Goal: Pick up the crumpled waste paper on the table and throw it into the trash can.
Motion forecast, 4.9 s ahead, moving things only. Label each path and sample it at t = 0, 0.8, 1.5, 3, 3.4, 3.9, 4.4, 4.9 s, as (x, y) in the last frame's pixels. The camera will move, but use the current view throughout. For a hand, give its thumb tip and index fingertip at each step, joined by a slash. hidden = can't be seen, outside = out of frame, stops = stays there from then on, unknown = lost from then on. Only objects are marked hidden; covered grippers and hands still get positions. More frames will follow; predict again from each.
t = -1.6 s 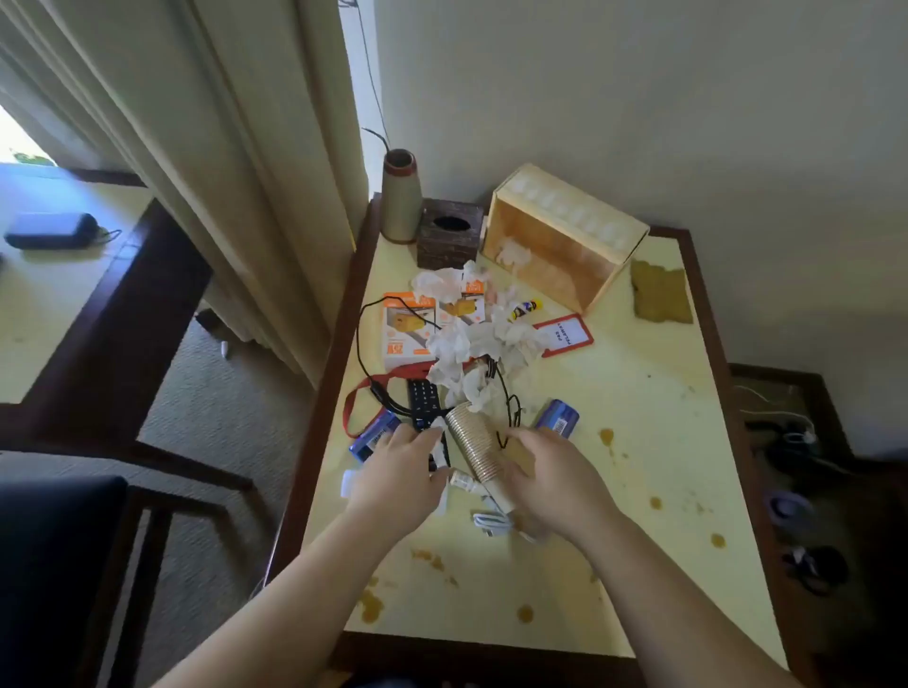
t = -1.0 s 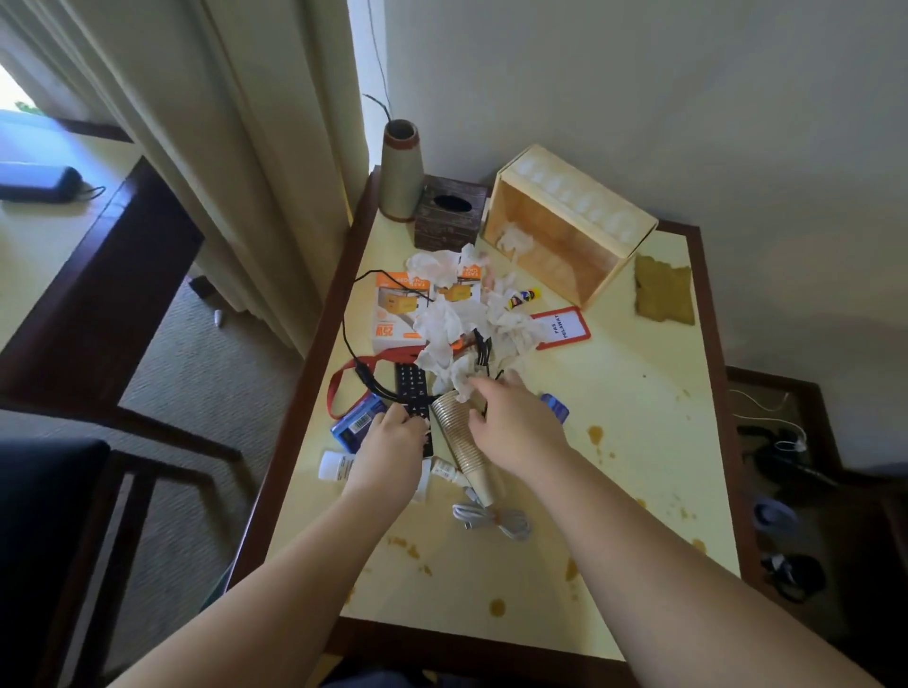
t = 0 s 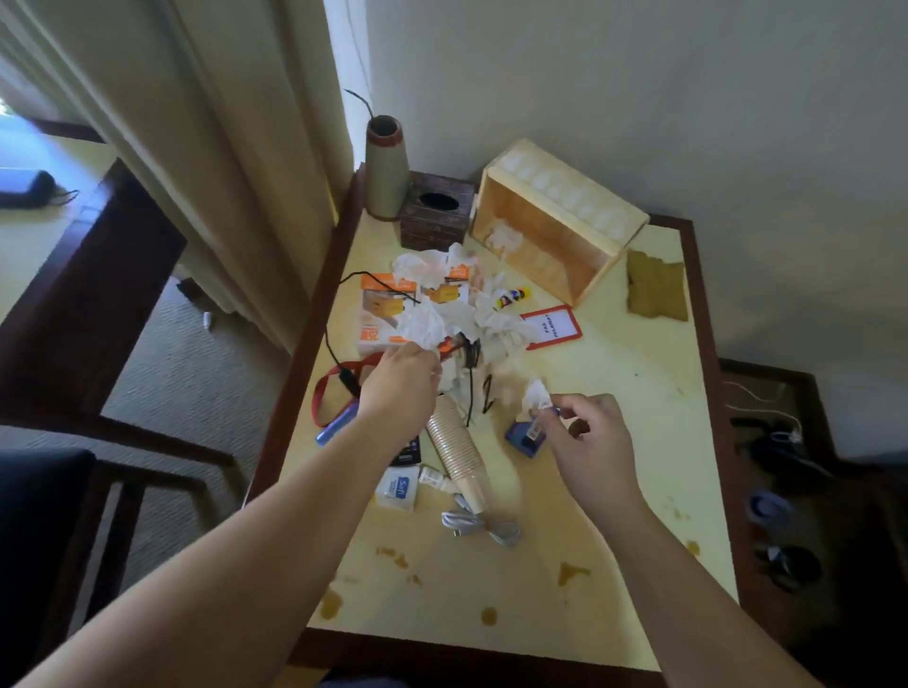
crumpled white tissue: (536, 396) (507, 396) (521, 375) (219, 633) outside (181, 658) hidden hidden
crumpled white tissue: (445, 369) (415, 375) (419, 374) outside outside outside hidden hidden
left hand: (428, 375)/(435, 369) (399, 394)/(402, 388) (404, 390)/(404, 376) outside outside outside (168, 687)/(154, 683) (171, 612)/(160, 606)
right hand: (539, 407)/(541, 411) (509, 400)/(510, 404) (538, 384)/(529, 379) (278, 605)/(263, 605) outside (213, 656)/(207, 650) outside (282, 615)/(270, 545)

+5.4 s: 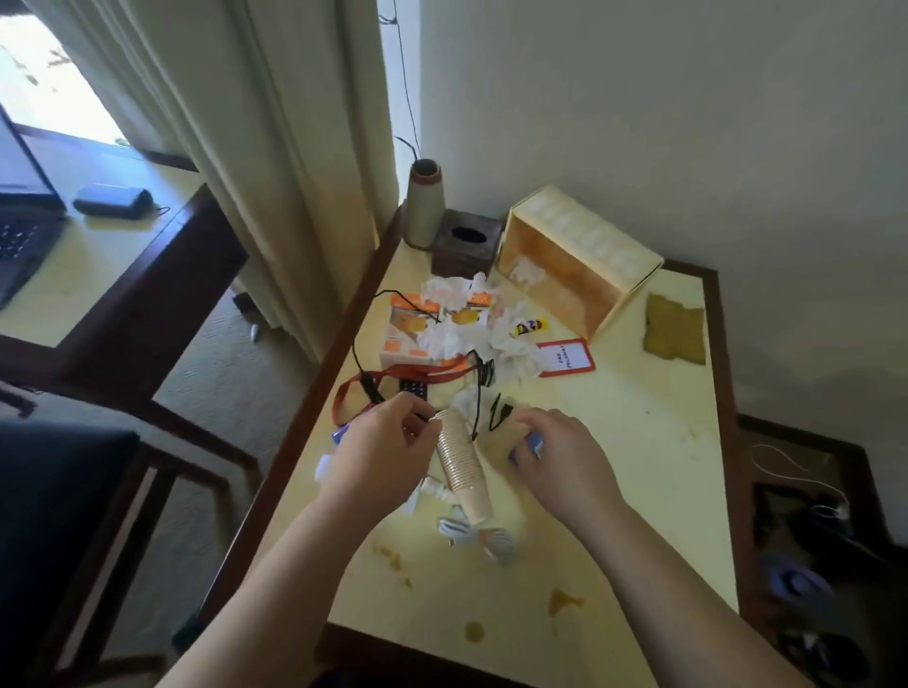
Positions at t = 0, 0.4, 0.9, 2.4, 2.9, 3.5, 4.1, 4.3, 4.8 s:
crumpled white tissue: (443, 340) (443, 340) (443, 340) (426, 348) (455, 344) (477, 323) (238, 491) (103, 601) outside
crumpled white tissue: (516, 357) (516, 357) (516, 357) (524, 357) (523, 355) (546, 385) (388, 428) (263, 506) (91, 657)
left hand: (438, 418)/(433, 415) (439, 380)/(438, 378) (425, 377)/(425, 375) (422, 359)/(418, 356) (443, 356)/(442, 347) (453, 323)/(463, 318) (224, 519)/(219, 509) (86, 641)/(81, 626) outside
right hand: (520, 443)/(510, 417) (488, 389)/(482, 378) (486, 393)/(483, 396) (522, 367)/(524, 369) (533, 370)/(529, 376) (556, 410)/(555, 408) (398, 461)/(408, 468) (272, 541)/(276, 534) outside

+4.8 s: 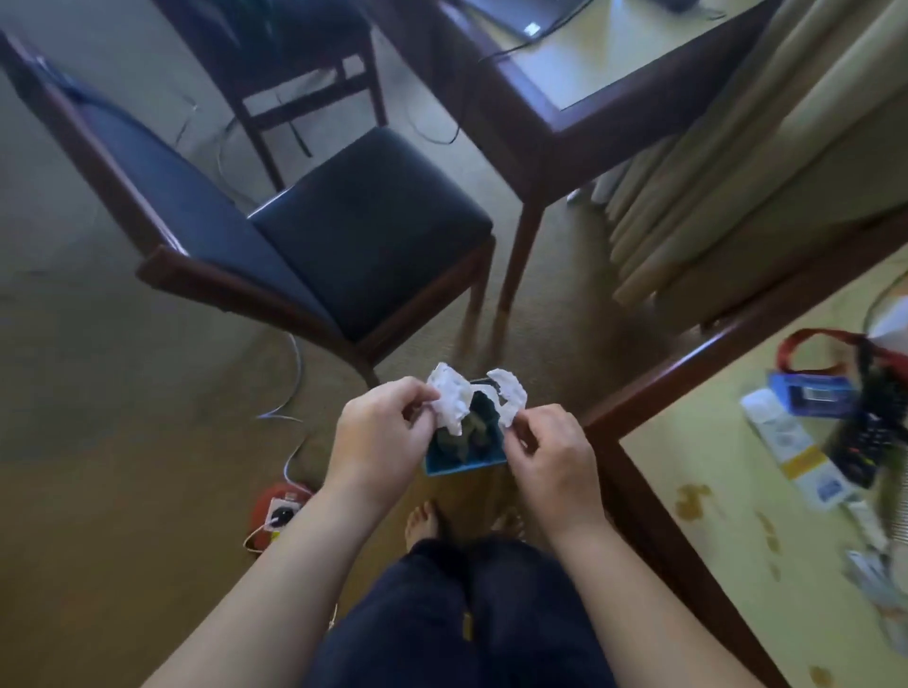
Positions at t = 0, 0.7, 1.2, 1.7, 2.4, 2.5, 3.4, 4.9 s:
crumpled white tissue: (506, 396) (479, 436) hidden hidden hidden hidden hidden hidden
left hand: (428, 409)/(436, 399) (460, 434)/(455, 418) (731, 427)/(727, 424) outside outside outside outside outside
right hand: (513, 434)/(515, 430) (481, 442)/(473, 425) (855, 464)/(853, 406) outside outside outside outside outside

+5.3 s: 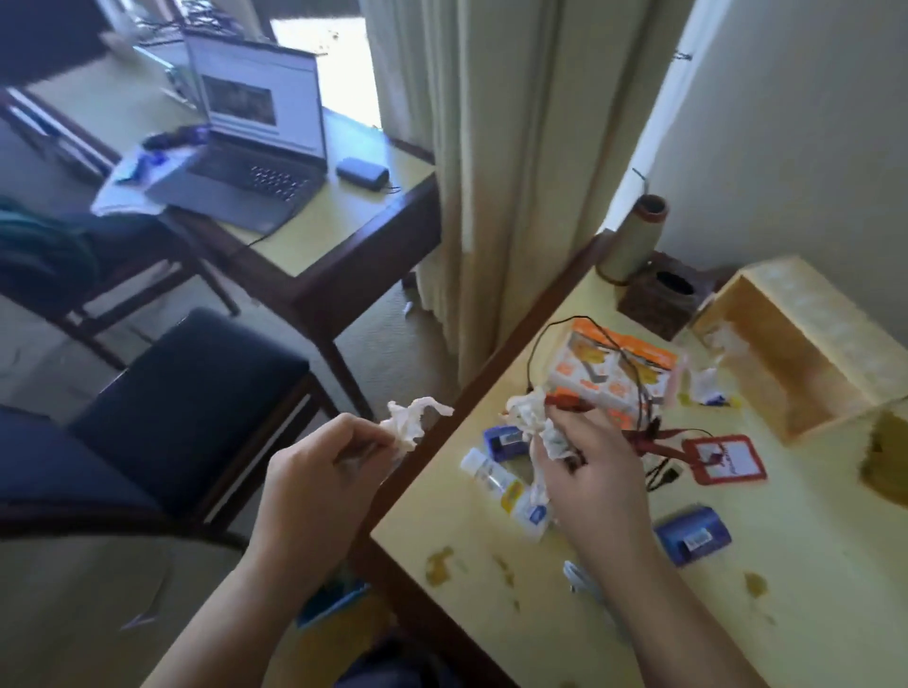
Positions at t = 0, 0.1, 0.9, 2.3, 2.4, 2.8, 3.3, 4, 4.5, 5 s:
crumpled white tissue: (411, 420) (371, 440) (238, 549) hidden hidden hidden hidden hidden hidden hidden
crumpled white tissue: (536, 423) (473, 447) (268, 553) hidden hidden hidden hidden hidden hidden hidden
small white tissue scrap: (705, 383) (705, 383) (705, 383) (705, 383) (705, 383) (705, 383) (705, 383) (710, 392) (733, 371) (731, 357)
pink paper strip: (673, 373) (673, 373) (673, 373) (673, 373) (673, 373) (673, 373) (673, 373) (673, 373) (673, 373) (690, 382)
left hand: (395, 456)/(391, 443) (346, 481)/(342, 470) (203, 572)/(195, 571) (336, 535)/(347, 510) (413, 526)/(421, 510) (631, 498)/(638, 495) (672, 388)/(678, 382) (683, 400)/(683, 379) (706, 393)/(689, 380) (689, 392)/(686, 397)
right hand: (538, 442)/(540, 416) (481, 469)/(477, 440) (277, 580)/(276, 562) (434, 576)/(455, 508) (540, 586)/(558, 526) (734, 575)/(735, 532) (714, 424)/(709, 396) (714, 388)/(711, 392) (732, 374)/(737, 375) (740, 365)/(746, 372)

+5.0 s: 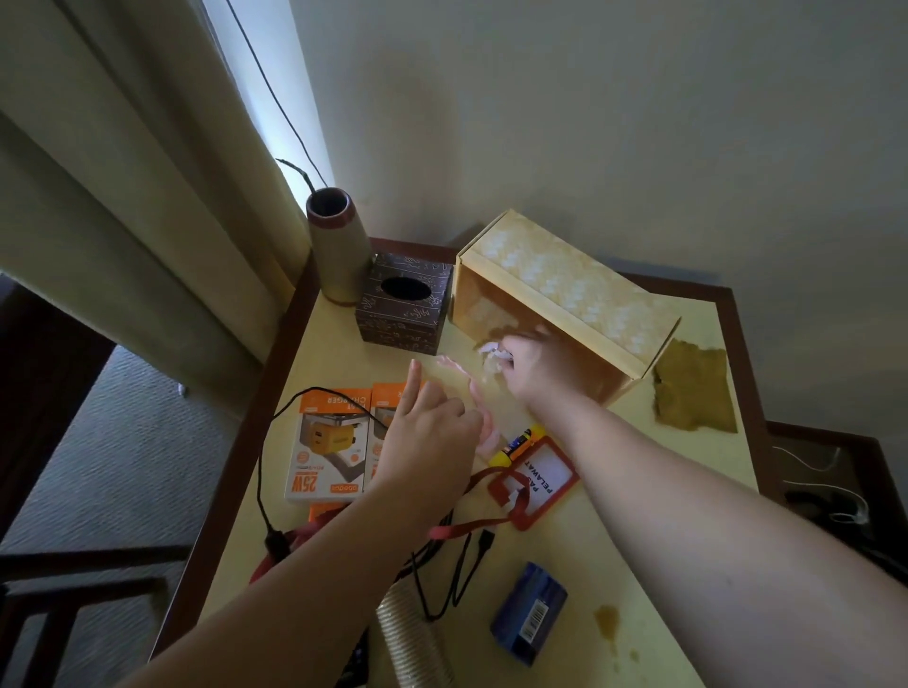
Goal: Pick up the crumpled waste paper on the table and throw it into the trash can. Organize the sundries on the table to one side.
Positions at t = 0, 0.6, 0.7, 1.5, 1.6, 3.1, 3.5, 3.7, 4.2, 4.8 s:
small white tissue scrap: (495, 353) (616, 508) (626, 540) outside outside hidden hidden hidden hidden hidden
torn white tissue piece: (492, 329) (578, 482) (586, 511) outside outside hidden hidden hidden hidden hidden
pink paper strip: (474, 390) (480, 426) (470, 450) outside outside outside hidden hidden hidden hidden
left hand: (458, 439)/(459, 444) (473, 437)/(486, 426) (473, 468)/(477, 463) outside outside outside outside outside outside outside
right hand: (508, 358)/(514, 369) (590, 505)/(590, 503) (599, 538)/(597, 531) outside outside outside outside outside outside outside

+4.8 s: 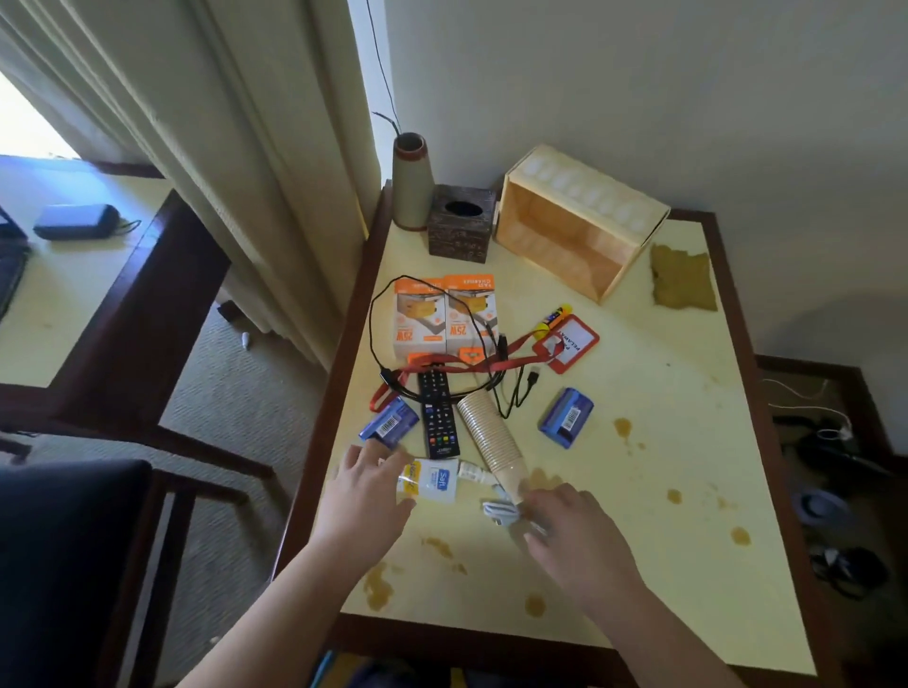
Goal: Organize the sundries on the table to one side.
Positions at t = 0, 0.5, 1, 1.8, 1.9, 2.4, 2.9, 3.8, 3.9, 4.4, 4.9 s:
white and yellow tube: (411, 478) (413, 478) (459, 363) (470, 292) (461, 295) stops
coiled white cable: (511, 515) (519, 506) (571, 342) (582, 340) (582, 340) (582, 340) (582, 340) (582, 340) (582, 340) hidden hidden
stack of paper cups: (492, 443) (492, 443) (492, 443) (492, 443) (490, 440) (526, 328) (564, 293) (572, 290) stops
black remote control: (437, 413) (437, 413) (437, 413) (437, 413) (437, 413) (436, 401) (445, 380) (542, 292) (540, 295) (529, 325) (529, 325)
blue packet with barcode: (566, 417) (566, 417) (566, 417) (566, 417) (566, 417) (566, 417) (566, 417) (564, 415) (561, 415) (602, 337) (586, 322)
blue packet with barcode: (389, 424) (389, 424) (389, 424) (389, 424) (389, 424) (389, 424) (389, 424) (389, 424) (389, 424) (389, 424) (406, 404)
black cable: (454, 396) (454, 396) (454, 396) (454, 396) (454, 396) (454, 396) (470, 375) (552, 356) (551, 358) (519, 377) (519, 377)
left hand: (417, 497)/(411, 450) (412, 491)/(414, 449) (460, 379)/(446, 336) (464, 310)/(456, 274) (456, 327)/(445, 299) (457, 424)/(422, 410) (459, 419)/(440, 413) (544, 319)/(523, 303) (545, 325)/(522, 310) (450, 408)/(440, 399) (411, 416)/(392, 386)
right hand: (529, 532)/(520, 497) (537, 537)/(531, 513) (577, 352)/(583, 348) (511, 422)/(519, 401) (484, 446)/(507, 414) (521, 347)/(529, 307) (562, 302)/(575, 273) (555, 418)/(602, 390) (549, 418)/(593, 388) (593, 345)/(621, 312) (593, 353)/(600, 322)

